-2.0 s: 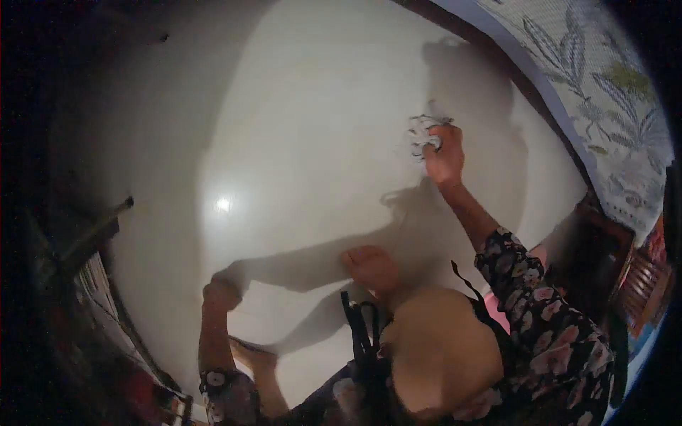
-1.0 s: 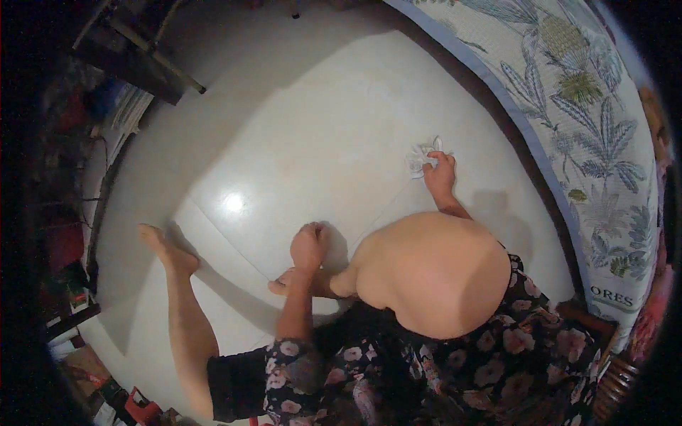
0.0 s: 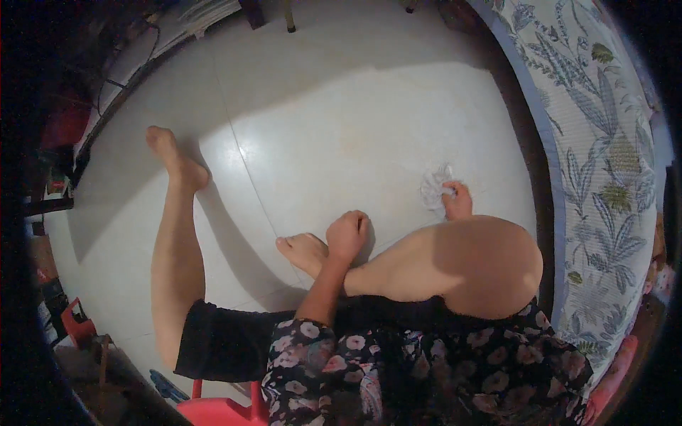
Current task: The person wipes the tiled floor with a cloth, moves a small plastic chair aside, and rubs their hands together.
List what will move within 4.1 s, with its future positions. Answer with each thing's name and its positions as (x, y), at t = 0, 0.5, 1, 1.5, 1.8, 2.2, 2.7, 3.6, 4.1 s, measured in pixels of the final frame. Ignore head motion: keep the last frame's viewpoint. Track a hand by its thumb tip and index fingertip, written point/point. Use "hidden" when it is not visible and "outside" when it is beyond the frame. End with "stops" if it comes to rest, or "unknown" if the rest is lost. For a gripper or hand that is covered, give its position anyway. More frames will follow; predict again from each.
crumpled white cloth: (437, 186) (335, 125) (439, 132) (324, 144) (380, 115) (390, 87) (333, 122) (289, 110) (370, 120)
left hand: (365, 219)/(363, 217) (353, 221)/(352, 218) (360, 202)/(357, 199) (378, 194)/(376, 192) (359, 191)/(357, 186) (360, 190)/(359, 185) (344, 195)/(342, 191) (336, 212)/(325, 194) (334, 202)/(324, 183)
right hand: (444, 194)/(445, 183) (348, 126)/(341, 115) (444, 133)/(444, 123) (337, 150)/(326, 146) (395, 112)/(390, 103) (396, 94)/(389, 84) (344, 115)/(330, 106) (297, 109)/(282, 106) (378, 117)/(364, 104)

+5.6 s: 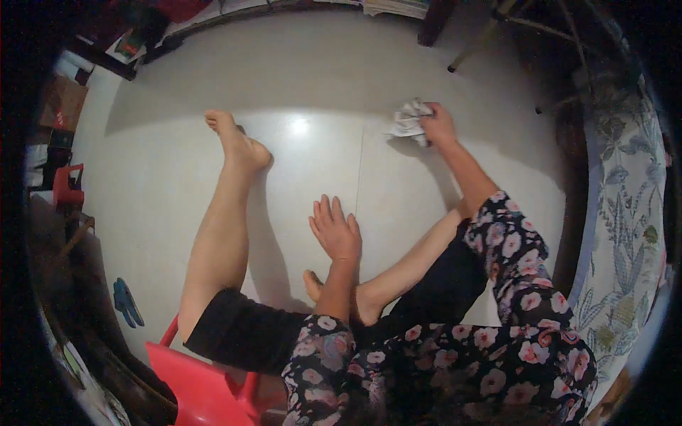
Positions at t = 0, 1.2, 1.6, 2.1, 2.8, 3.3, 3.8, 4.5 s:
crumpled white cloth: (410, 120) (397, 83) (368, 136) (322, 100) (441, 132) (396, 158) (406, 153) (385, 153)
left hand: (348, 218)/(335, 201) (368, 232)/(352, 211) unknown
right hand: (421, 118)/(422, 105) (403, 86)/(391, 76) (380, 126)/(364, 121) (332, 97)/(312, 95) (454, 137)/(442, 123) (411, 155)/(400, 143) (417, 159)/(415, 145) (389, 174)/(382, 142)

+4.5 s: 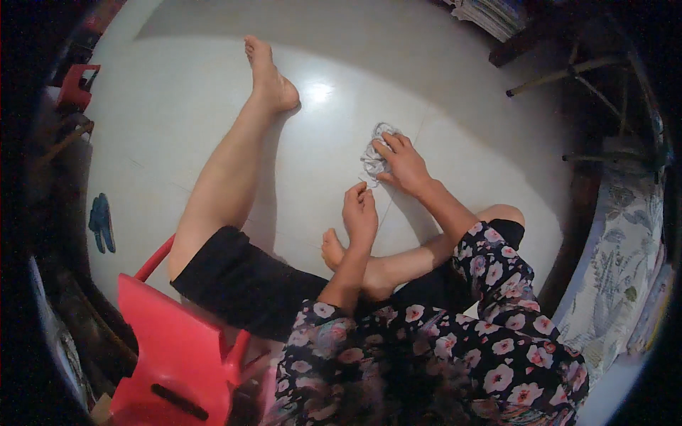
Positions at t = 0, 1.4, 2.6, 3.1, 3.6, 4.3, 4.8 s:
crumpled white cloth: (378, 153) (372, 151) (394, 162) (383, 168) (409, 184) (391, 180) (364, 168)
left hand: (368, 192)/(364, 185) (369, 182)/(367, 174) (357, 169)/(355, 164) (376, 174)/(376, 172) (396, 190)/(398, 185) (391, 192)/(385, 179) (365, 187)/(364, 168)
right hand: (381, 175)/(376, 142) (377, 178)/(367, 149) (388, 158)/(380, 148) (390, 173)/(394, 145) (417, 179)/(418, 166) (398, 183)/(400, 169) (379, 174)/(376, 158)

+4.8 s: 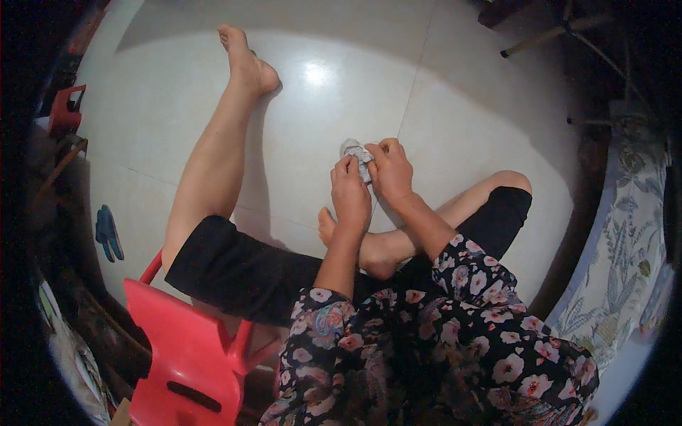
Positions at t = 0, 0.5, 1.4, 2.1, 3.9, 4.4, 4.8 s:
crumpled white cloth: (357, 159) (350, 155) (364, 167) (369, 172) (389, 173) (387, 174) (384, 168)
left hand: (359, 178)/(356, 158) (347, 173)/(340, 157) (337, 172)/(327, 163) (338, 176)/(332, 165) (377, 192)/(383, 189) (379, 190)/(383, 191) (368, 185)/(371, 185)
right hand: (373, 163)/(368, 146) (359, 172)/(348, 153) (375, 181)/(366, 173) (379, 180)/(372, 173) (396, 179)/(390, 164) (393, 194)/(385, 174) (391, 175)/(388, 166)

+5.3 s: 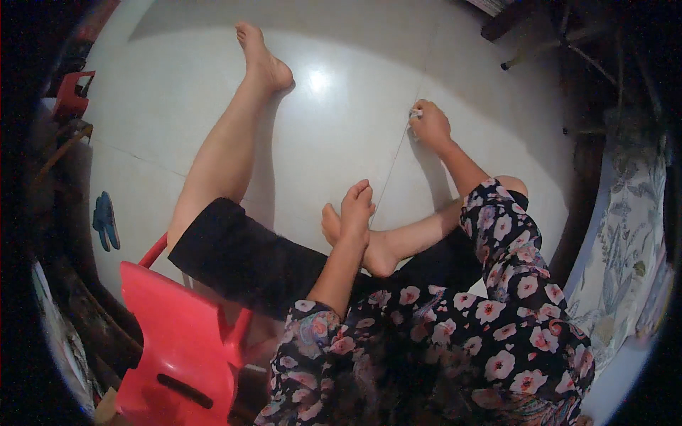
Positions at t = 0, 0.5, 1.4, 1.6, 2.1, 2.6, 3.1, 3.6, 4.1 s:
crumpled white cloth: (415, 117) (437, 136) (414, 129) (413, 128) (418, 112) (406, 173) (386, 195) (365, 181) (337, 187)
left hand: (370, 189)/(368, 182) (370, 185)/(369, 178) (377, 186)/(374, 181) (378, 186)/(375, 180) (379, 191)/(374, 181) (372, 184)/(367, 176) (376, 174)/(371, 160) (349, 169)/(354, 153) (320, 162)/(343, 161)
right hand: (415, 121)/(415, 109) (449, 130)/(438, 119) (417, 138)/(413, 123) (417, 137)/(414, 123) (420, 115)/(421, 109) (401, 167)/(396, 162) (382, 183)/(369, 175) (365, 187)/(356, 160) (333, 196)/(327, 161)

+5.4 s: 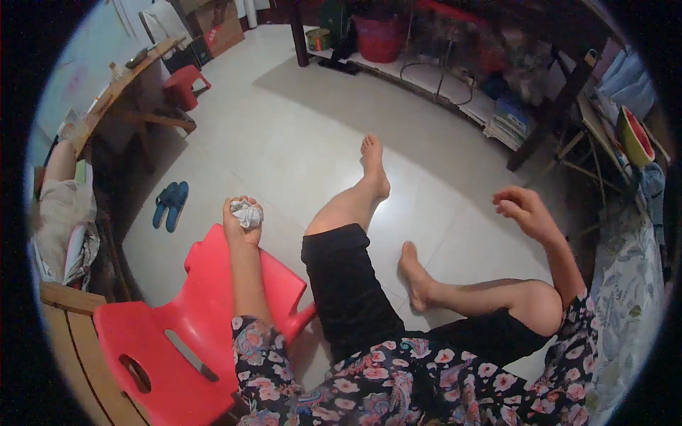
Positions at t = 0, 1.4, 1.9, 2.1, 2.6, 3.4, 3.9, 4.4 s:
crumpled white cloth: (246, 213) (222, 211) hidden hidden hidden hidden (290, 149) hidden
left hand: (226, 199)/(235, 200) (211, 196)/(219, 203) (390, 238)/(384, 239) (252, 208)/(247, 216) (247, 279)/(245, 277) (255, 297)/(252, 297) (279, 146)/(279, 150) (324, 136)/(316, 132)
right hand: (503, 204)/(496, 198) (372, 246)/(370, 238) (405, 188)/(402, 187) (440, 162)/(441, 164) (406, 155)/(407, 156) (334, 194)/(334, 196) (300, 146)/(285, 170) (321, 133)/(301, 152)

